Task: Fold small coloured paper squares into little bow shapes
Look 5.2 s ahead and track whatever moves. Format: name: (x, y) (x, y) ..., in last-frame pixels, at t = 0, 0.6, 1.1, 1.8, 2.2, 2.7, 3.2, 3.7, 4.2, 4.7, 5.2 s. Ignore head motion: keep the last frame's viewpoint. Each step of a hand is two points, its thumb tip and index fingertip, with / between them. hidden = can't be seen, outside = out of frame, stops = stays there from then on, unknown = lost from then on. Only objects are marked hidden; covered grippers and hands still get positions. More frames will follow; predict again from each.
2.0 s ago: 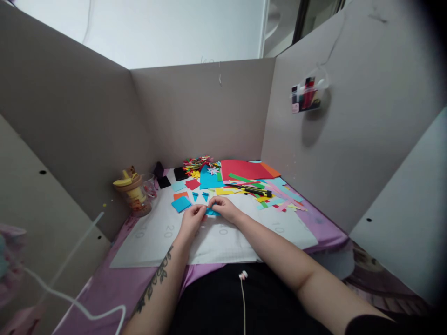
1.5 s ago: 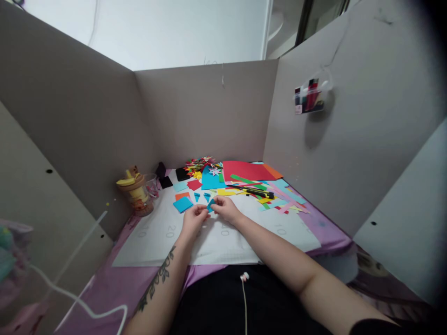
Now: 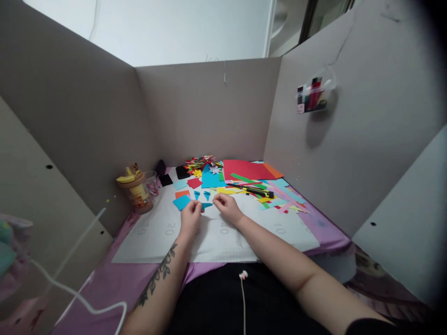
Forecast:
small folded blue paper: (206, 206) (207, 207) (210, 210) (208, 209) (209, 209) (210, 210) (211, 209) (211, 211) (211, 212) (213, 212) (209, 206)
left hand: (200, 204)/(202, 205) (202, 208)/(206, 204) (207, 209)/(209, 209) (204, 209)/(206, 209) (206, 207)/(209, 209) (208, 208)/(211, 210) (207, 209)/(210, 205) (207, 211)/(212, 209) (210, 208)/(209, 210) (212, 210)/(211, 211) (209, 207)/(208, 207)

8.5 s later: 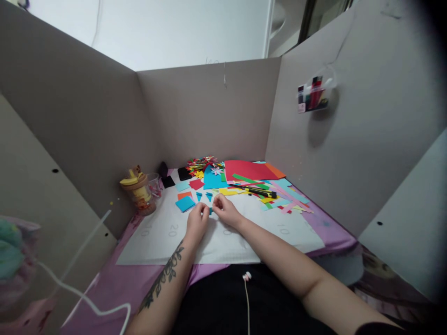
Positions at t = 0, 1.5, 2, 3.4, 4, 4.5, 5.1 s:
small folded blue paper: (210, 210) (211, 212) (209, 208) (216, 197) hidden hidden hidden
blue paper square: (185, 204) (185, 204) (185, 204) (187, 202) (188, 199) (194, 205) (201, 198)
left hand: (207, 208)/(209, 212) (209, 211)/(210, 211) (207, 210)/(206, 205) (190, 208)/(187, 208) (182, 198)/(183, 199) (190, 202)/(191, 203) (178, 196)/(179, 195)
right hand: (213, 208)/(214, 205) (214, 208)/(213, 206) (214, 208)/(213, 204) (216, 200)/(214, 202) (204, 204)/(202, 200) (202, 205)/(201, 208) (208, 199)/(207, 201)

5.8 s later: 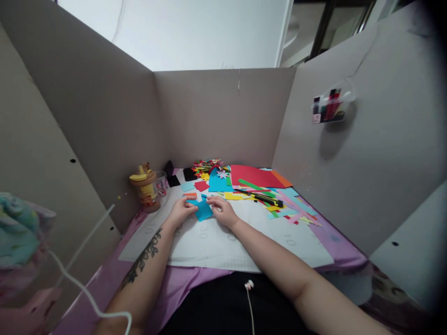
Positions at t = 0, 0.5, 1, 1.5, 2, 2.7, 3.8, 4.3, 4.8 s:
left hand: (199, 208)/(197, 200) (197, 204)/(193, 202) (196, 200)/(195, 206) (200, 206)/(198, 205) (202, 215)/(206, 212) (207, 212)/(206, 212) stops
right hand: (214, 207)/(207, 204) (208, 211)/(204, 209) (216, 208)/(209, 199) (211, 214)/(206, 214) (212, 215)/(211, 218) (212, 211)/(213, 212) (213, 208)/(208, 205) stops

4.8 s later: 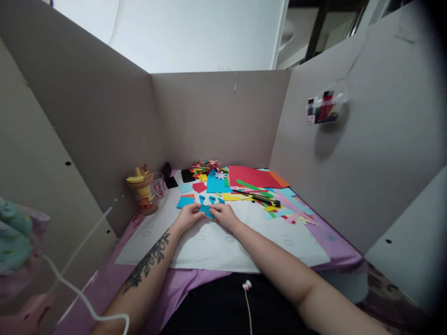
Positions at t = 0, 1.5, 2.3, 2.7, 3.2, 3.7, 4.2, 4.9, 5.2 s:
blue paper square: (206, 211) (204, 207) (204, 205) stops
right hand: (211, 210)/(205, 208) (211, 209)/(207, 203) (209, 211)/(210, 198) (211, 205)/(215, 207) (214, 203)/(218, 205) (213, 205)/(218, 202) (212, 207)/(216, 201) (214, 206)/(219, 198) (216, 203)/(222, 197)

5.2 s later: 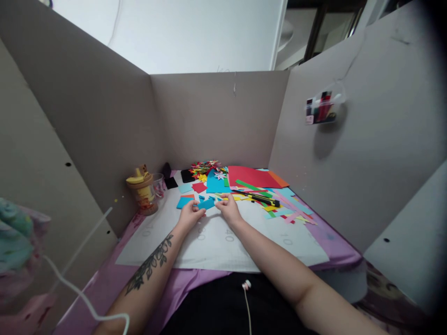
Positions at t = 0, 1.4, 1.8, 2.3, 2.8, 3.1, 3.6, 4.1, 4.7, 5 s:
blue paper square: (206, 204) (211, 207) (208, 205) (209, 206) (212, 204) (211, 205) (209, 206) (207, 209) (207, 214) (210, 213)
right hand: (216, 203)/(221, 197) (211, 211)/(213, 202) (218, 204)/(222, 199) (212, 212)/(213, 200) (215, 208)/(216, 200) (215, 210)/(215, 202) (213, 209)/(215, 201) (213, 211)/(207, 206) (212, 214)/(207, 214) (215, 211)/(208, 213)

